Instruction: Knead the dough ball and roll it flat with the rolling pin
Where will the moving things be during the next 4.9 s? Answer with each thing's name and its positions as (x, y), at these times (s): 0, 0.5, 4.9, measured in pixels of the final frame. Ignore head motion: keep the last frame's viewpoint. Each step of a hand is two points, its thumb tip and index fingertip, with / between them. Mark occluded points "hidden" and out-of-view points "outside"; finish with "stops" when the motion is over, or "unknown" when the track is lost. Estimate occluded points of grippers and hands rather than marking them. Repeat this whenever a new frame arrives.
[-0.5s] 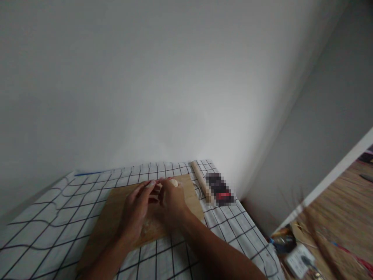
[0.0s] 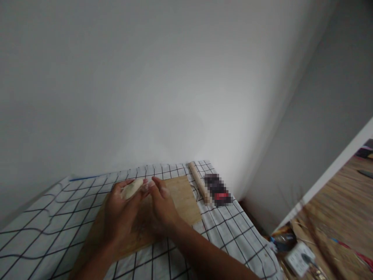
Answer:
pale dough ball: (132, 188) (145, 207) (127, 202)
left hand: (150, 188)/(139, 179) (149, 191)/(151, 192) (132, 184)/(130, 189)
right hand: (154, 182)/(149, 179) (152, 186)/(142, 194) (229, 177)/(225, 184)

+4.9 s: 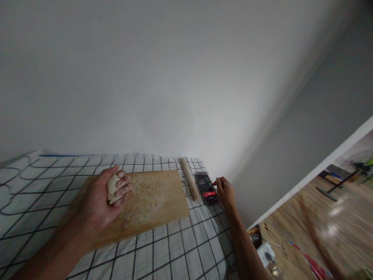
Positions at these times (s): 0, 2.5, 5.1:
pale dough ball: (114, 189) (118, 174) (121, 176)
left hand: (122, 171)/(119, 176) (112, 169)/(122, 166) (121, 169)/(126, 167)
right hand: (219, 178)/(214, 184) (217, 182)/(213, 190) (219, 186)/(217, 194)

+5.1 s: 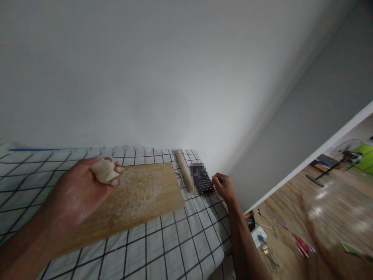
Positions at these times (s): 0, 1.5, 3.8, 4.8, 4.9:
pale dough ball: (105, 171) (102, 180) (118, 177) (98, 186) (105, 188)
left hand: (104, 164)/(111, 161) (104, 167)/(110, 166) (122, 168)/(125, 163) (109, 165)/(103, 178) (115, 166)/(112, 176)
right hand: (214, 178)/(212, 186) (208, 178)/(205, 186) (215, 172)/(210, 178) (212, 158)/(207, 163) (207, 160)/(202, 164)

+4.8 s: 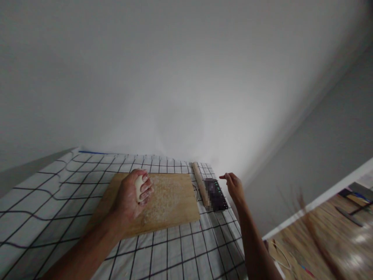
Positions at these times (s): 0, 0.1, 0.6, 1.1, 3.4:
pale dough ball: (140, 188) (144, 191) (145, 180) hidden (143, 193)
left hand: (148, 171)/(143, 182) (152, 172)/(149, 181) (150, 170)/(156, 168) unknown
right hand: (229, 174)/(223, 178) (224, 175)/(218, 179) (220, 177)/(216, 181) (230, 173)/(226, 175) (158, 190)/(153, 186)

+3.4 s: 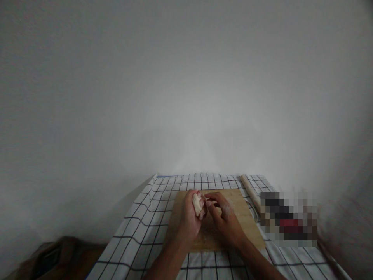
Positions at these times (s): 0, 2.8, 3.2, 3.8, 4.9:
pale dough ball: (198, 205) (237, 189) (222, 190) (200, 192) (219, 201)
left hand: (198, 188)/(200, 196) (210, 191)/(214, 193) (210, 190)/(214, 196) (210, 191)/(208, 187) (218, 195)/(221, 195)
right hand: (210, 203)/(205, 199) (232, 183)/(231, 177) unknown

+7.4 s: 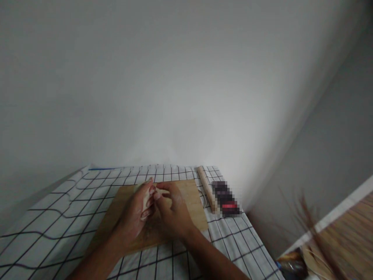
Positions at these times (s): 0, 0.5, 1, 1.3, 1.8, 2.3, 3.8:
pale dough ball: (152, 197) (151, 194) (159, 191) (177, 188) (184, 188) (178, 190) (186, 182)
left hand: (156, 183)/(156, 190) (158, 186)/(156, 182) (162, 186)/(165, 180) (168, 190)/(176, 183) (176, 195)/(179, 193) (168, 187)/(169, 179) (161, 181)/(178, 183)
right hand: (158, 197)/(156, 187) (157, 197)/(157, 185) (165, 189)/(169, 177) (169, 190)/(179, 170) (178, 182)/(181, 174) (189, 174)/(176, 185) (177, 182)/(183, 170)

